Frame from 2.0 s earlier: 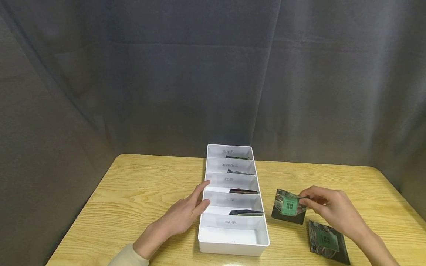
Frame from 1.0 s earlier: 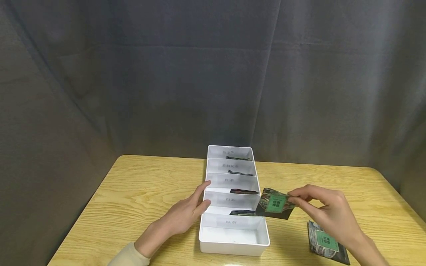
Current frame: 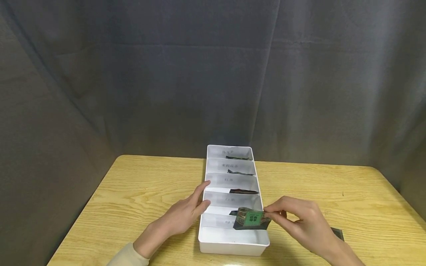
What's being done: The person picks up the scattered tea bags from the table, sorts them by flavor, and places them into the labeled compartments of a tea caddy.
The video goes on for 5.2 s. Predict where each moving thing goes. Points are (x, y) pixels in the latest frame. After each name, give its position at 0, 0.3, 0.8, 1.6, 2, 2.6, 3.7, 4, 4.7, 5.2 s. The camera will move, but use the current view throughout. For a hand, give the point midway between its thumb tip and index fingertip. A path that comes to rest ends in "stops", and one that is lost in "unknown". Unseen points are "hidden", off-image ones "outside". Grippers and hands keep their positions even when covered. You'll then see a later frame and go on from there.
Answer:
dark tea bag with green label: (252, 219) (250, 224) (249, 240) stops
dark tea bag with green label: (337, 235) (337, 235) (337, 235) (337, 235) (337, 235) (337, 235) (325, 238) (317, 228) (300, 211) hidden
right hand: (263, 210) (261, 215) (258, 233) (283, 220) (293, 214) (304, 216) (309, 223) (310, 213) (308, 206) (305, 206)

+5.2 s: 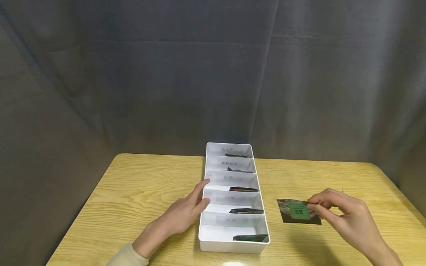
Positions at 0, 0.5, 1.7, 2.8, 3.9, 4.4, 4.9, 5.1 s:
dark tea bag with green label: (299, 211) (287, 207) (255, 218) (252, 230) (244, 238) (242, 230) stops
right hand: (306, 204) (300, 202) (271, 209) (266, 215) (260, 225) (251, 219) (246, 221) (245, 224)

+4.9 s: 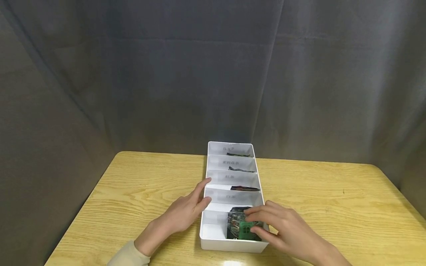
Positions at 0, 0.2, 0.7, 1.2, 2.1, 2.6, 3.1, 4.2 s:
dark tea bag with green label: (244, 227) (244, 227) (240, 228) (236, 228) (234, 231) (236, 237) (234, 228) (234, 236)
right hand: (247, 220) (246, 223) (241, 227) (239, 227) (232, 227) (234, 229) stops

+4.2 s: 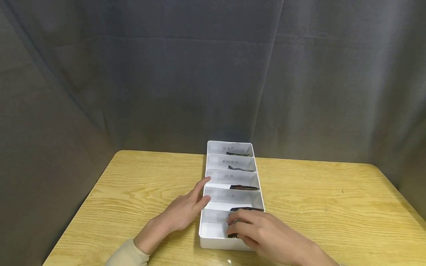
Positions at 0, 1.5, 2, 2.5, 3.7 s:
dark tea bag with green label: (233, 234) (244, 226) (245, 226) (241, 227) (236, 234)
right hand: (234, 228) (245, 220) (247, 221) (241, 217) (237, 218)

